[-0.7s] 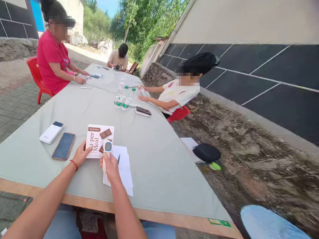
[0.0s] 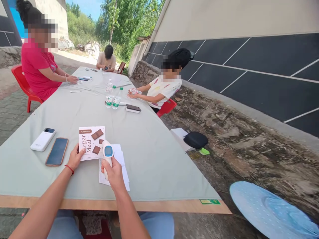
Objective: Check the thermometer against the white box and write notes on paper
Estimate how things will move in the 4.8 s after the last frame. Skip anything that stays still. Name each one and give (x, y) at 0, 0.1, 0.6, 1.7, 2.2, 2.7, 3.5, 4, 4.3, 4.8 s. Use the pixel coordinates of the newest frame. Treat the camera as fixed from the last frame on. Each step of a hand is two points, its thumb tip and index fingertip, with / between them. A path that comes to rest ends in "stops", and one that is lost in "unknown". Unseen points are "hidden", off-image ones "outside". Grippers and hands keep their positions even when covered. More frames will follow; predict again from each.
white Super Meal box: (92, 143) (91, 142) (91, 140) (85, 135) stops
white and blue infrared thermometer: (107, 155) (109, 154) (126, 153) (137, 167) stops
black pen: (112, 165) (112, 165) (112, 165) (112, 165) (116, 160) (122, 161) (118, 161) stops
left hand: (85, 148)/(84, 143) (85, 147)/(84, 142) (84, 145)/(82, 141) (84, 148)/(73, 139) (86, 155)/(84, 155) (104, 174)/(107, 164) stops
right hand: (102, 159)/(103, 164) (105, 160)/(106, 164) (117, 158)/(118, 159) (115, 161)/(118, 157) (118, 159)/(118, 152) (111, 159)/(112, 159) (111, 161)/(111, 162) stops

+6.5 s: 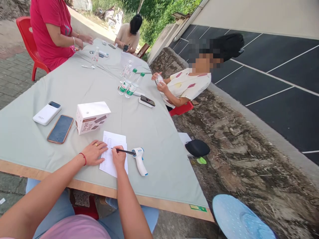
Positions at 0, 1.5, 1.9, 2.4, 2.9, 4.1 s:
white Super Meal box: (92, 118) hidden (95, 128) (95, 130) stops
white and blue infrared thermometer: (140, 161) (138, 150) (118, 147) (108, 137) (107, 138) (107, 140)
black pen: (123, 151) (118, 146) stops
right hand: (114, 148)/(114, 150) (134, 154)/(135, 153) (111, 148)/(110, 152) (102, 138)/(101, 144) stops

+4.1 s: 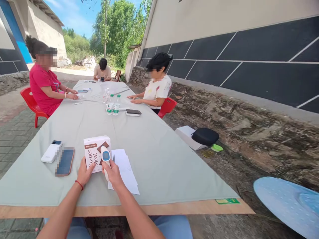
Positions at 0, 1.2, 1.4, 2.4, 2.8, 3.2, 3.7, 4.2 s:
white Super Meal box: (97, 153) (91, 137) (93, 138) (96, 141) stops
white and blue infrared thermometer: (106, 159) (144, 163) (137, 162) (135, 169) stops
black pen: (114, 160) (114, 160) (114, 160) (117, 169) (121, 169) (126, 168) stops
left hand: (93, 161)/(90, 153) (90, 145)/(85, 140) (87, 152)/(82, 149) (111, 176)/(114, 172) stops
right hand: (102, 160)/(103, 165) (138, 169)/(134, 173) (134, 167)/(136, 162) (119, 162)/(118, 159) unknown

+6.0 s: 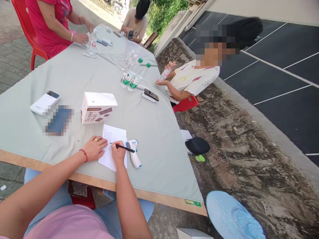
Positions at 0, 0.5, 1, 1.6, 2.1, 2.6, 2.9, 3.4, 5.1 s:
white Super Meal box: (98, 108) (98, 108) (98, 108) (98, 108) (98, 108) (97, 109) (96, 124) (99, 129) (98, 124)
white and blue infrared thermometer: (134, 153) (134, 153) (134, 153) (134, 153) (135, 152) (132, 150) (121, 148) (99, 144) (106, 134)
black pen: (123, 147) (123, 148) (124, 148) (116, 148) (116, 145) stops
left hand: (104, 151)/(107, 146) (104, 151)/(108, 146) (104, 151)/(108, 146) (107, 151)/(111, 146) (105, 149)/(107, 146) (96, 119)/(89, 108) (89, 126)/(86, 120) (98, 138)/(93, 126) (92, 132)/(87, 122)
right hand: (114, 143)/(114, 146) (114, 144)/(114, 146) (114, 143)/(114, 146) (123, 143)/(119, 137) (133, 158)/(138, 155) (128, 153)/(126, 154) (119, 150)/(115, 149) (105, 143)/(107, 143) (102, 138)/(100, 141)

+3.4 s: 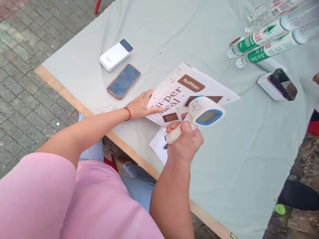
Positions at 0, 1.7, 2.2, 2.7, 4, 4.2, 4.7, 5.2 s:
white Super Meal box: (187, 97) (199, 87) (227, 76) (238, 33) (230, 47) stops
white and blue infrared thermometer: (198, 117) (209, 106) (306, 150) (307, 171) (237, 143) stops
black pen: (166, 146) (166, 146) (166, 146) (166, 146) (166, 146) (166, 146) (185, 147) (208, 149)
left hand: (165, 110)/(158, 93) (161, 99)/(155, 85) (168, 89)/(159, 73) (172, 70)/(163, 52) (159, 132)/(167, 116) (159, 135)/(167, 116) (167, 139)/(171, 115) (163, 138)/(168, 116)
right hand: (185, 119)/(182, 121) (183, 111)/(171, 115) (246, 142)/(218, 143) (253, 161)/(224, 159) (187, 130)/(193, 129) (170, 124)/(174, 122) unknown

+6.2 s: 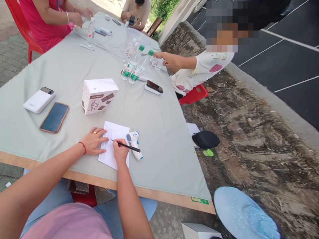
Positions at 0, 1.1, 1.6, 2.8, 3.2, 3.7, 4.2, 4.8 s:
white Super Meal box: (99, 96) (99, 96) (99, 96) (99, 96) (99, 96) (99, 96) (85, 93) (95, 121)
white and blue infrared thermometer: (135, 144) (135, 144) (135, 144) (135, 144) (135, 144) (129, 142) (131, 141) (104, 131)
black pen: (127, 145) (122, 146) (122, 146) (122, 146) (122, 150) (113, 152) stops
left hand: (105, 151)/(107, 141) (105, 151)/(108, 141) (105, 151)/(107, 141) (105, 151)/(108, 141) (105, 151)/(107, 141) (93, 127)/(86, 120) (90, 105)/(82, 99) (89, 125)/(88, 118)
right hand: (115, 141)/(114, 142) (113, 142)/(113, 143) (113, 142)/(113, 143) (115, 142)/(115, 143) (119, 141)/(117, 140) (129, 145)/(132, 138) (130, 146)/(130, 146) (102, 135)/(100, 137)

